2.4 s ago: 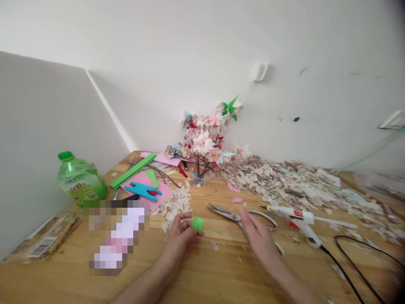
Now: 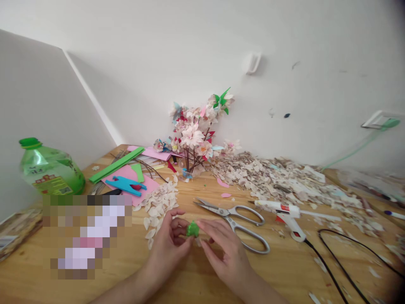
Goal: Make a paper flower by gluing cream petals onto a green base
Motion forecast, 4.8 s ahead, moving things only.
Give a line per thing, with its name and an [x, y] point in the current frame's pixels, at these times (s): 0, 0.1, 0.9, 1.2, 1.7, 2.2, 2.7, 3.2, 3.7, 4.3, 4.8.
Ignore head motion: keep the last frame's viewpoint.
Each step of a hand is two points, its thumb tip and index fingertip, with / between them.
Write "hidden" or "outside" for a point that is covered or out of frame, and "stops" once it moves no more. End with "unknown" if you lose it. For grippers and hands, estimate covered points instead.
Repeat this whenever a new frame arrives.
green paper flower base: [193, 230] [192, 230] [196, 236] [198, 233] [198, 237] [177, 210] [186, 219] [193, 224] [201, 237] [203, 242] [206, 248]
left hand: [196, 235]/[184, 215] [196, 233]/[183, 214] [197, 240]/[189, 221] [195, 243]/[192, 228] [194, 238]/[192, 237] [180, 216]/[171, 213] [188, 224]/[182, 222] [192, 231]/[189, 227] [197, 242]/[198, 240] [195, 246]/[200, 244] [193, 251]/[205, 237]
right hand: [206, 240]/[196, 223] [206, 241]/[194, 226] [209, 242]/[198, 235] [207, 244]/[198, 253] [216, 246]/[204, 231] [218, 254]/[197, 229] [234, 247]/[212, 239] [242, 282]/[217, 279] [253, 275]/[225, 257] [218, 256]/[207, 242] [214, 255]/[210, 256]

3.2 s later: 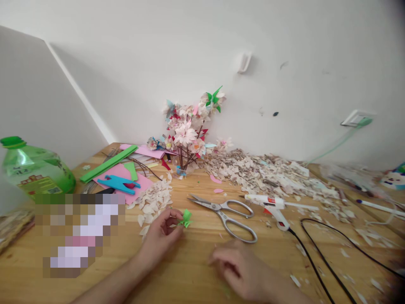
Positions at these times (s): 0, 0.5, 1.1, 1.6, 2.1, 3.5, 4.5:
green paper flower base: [186, 219] [193, 230] [196, 235] [199, 241] stops
white hot glue gun: [273, 205] [273, 205] [273, 205] [273, 205] [273, 205] [236, 240] [225, 234]
left hand: [186, 226]/[182, 222] [191, 236]/[191, 233] [188, 239]/[193, 237] [187, 244]/[198, 231] [186, 249]/[199, 232] [186, 248]/[198, 239] [185, 247]/[197, 237]
right hand: [231, 269]/[208, 268] [242, 263]/[216, 248] [210, 247]/[200, 235] [206, 247]/[202, 248] [205, 253]/[198, 254] [237, 256]/[234, 250] [226, 246]/[232, 249]

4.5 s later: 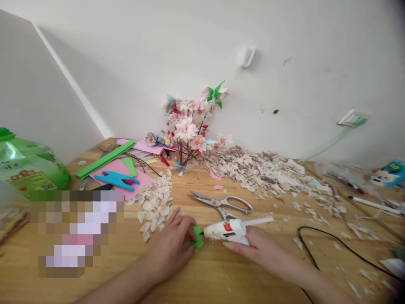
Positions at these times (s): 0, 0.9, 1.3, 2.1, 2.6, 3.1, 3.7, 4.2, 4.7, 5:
green paper flower base: [198, 238] [199, 239] [198, 237] [198, 237] [198, 224] [195, 217] [195, 219] stops
white hot glue gun: [228, 231] [228, 239] [226, 231] [241, 219] [278, 208] [276, 204] stops
left hand: [187, 243]/[198, 233] [185, 243]/[197, 230] [185, 243]/[197, 236] [186, 242]/[197, 233] [185, 230]/[187, 217] [183, 225]/[181, 213] [182, 229]/[185, 217] [184, 228]/[187, 214] [189, 228]/[178, 198] [196, 227]/[181, 200]
right hand: [228, 242]/[232, 244] [228, 251]/[228, 252] [224, 243]/[228, 245] [237, 229]/[230, 224] [270, 211]/[269, 211] [277, 207]/[285, 210] [195, 230]/[209, 207] [201, 226]/[209, 212] [197, 226]/[211, 213] [195, 227]/[209, 215]

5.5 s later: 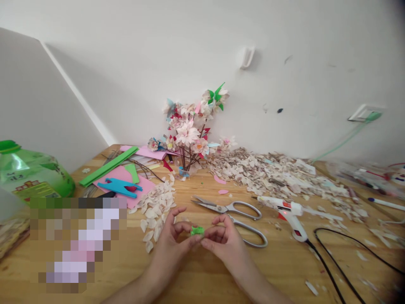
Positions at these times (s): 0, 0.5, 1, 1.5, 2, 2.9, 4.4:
green paper flower base: [197, 231] [195, 234] [197, 239] [195, 249] [201, 237] [200, 233] [201, 240]
left hand: [201, 234]/[185, 209] [202, 236]/[185, 208] [205, 241]/[188, 212] [201, 237]/[187, 218] [175, 207]/[169, 203] [201, 240]/[195, 215] [202, 245]/[193, 224]
right hand: [200, 238]/[214, 225] [197, 241]/[214, 229] [194, 249]/[206, 232] [194, 252]/[203, 231] [200, 239]/[207, 226] [200, 242]/[209, 224] [206, 243]/[215, 224]

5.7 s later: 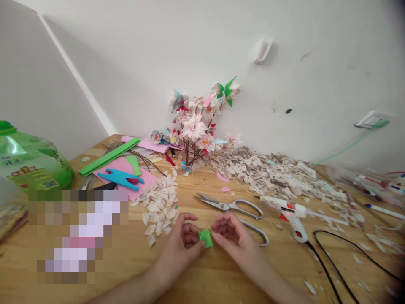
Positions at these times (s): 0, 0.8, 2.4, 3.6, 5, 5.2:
white hot glue gun: [292, 213] [292, 213] [246, 240] [242, 237] [242, 229] [243, 227]
left hand: [210, 241]/[196, 222] [205, 236]/[197, 217] [199, 243]/[204, 219] [200, 243]/[203, 220] stops
right hand: [213, 232]/[217, 224] [270, 230]/[271, 226] [239, 253]/[245, 247] [237, 248]/[235, 245] [237, 238]/[234, 236] [237, 236]/[235, 236]

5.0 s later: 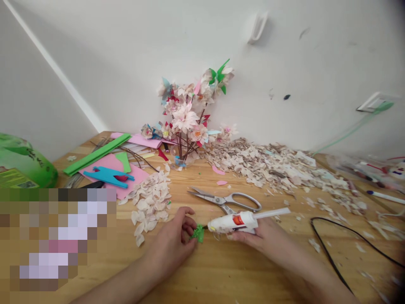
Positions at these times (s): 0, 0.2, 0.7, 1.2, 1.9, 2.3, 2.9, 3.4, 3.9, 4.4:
green paper flower base: [199, 233] [199, 233] [200, 232] [199, 224] [196, 221] [193, 220] [192, 222] [190, 217] [193, 220] [194, 226]
white hot glue gun: [237, 224] [237, 222] [244, 221] [244, 228] [279, 191] [272, 191] [274, 194] stops
left hand: [192, 239]/[195, 217] [192, 239]/[194, 218] [194, 231]/[189, 216] [196, 223]/[182, 209] [195, 219]/[179, 209] [194, 219]/[178, 209] [191, 221]/[176, 210] [188, 218]/[174, 207] [190, 220]/[176, 207] [195, 227]/[180, 209]
right hand: [232, 234]/[229, 231] [232, 231]/[230, 231] [236, 231]/[231, 228] [237, 240]/[233, 234] [264, 196]/[263, 196] [260, 192]/[260, 192] [282, 229]/[287, 215] [197, 214]/[197, 210] [197, 221]/[197, 219] [201, 226]/[198, 225]

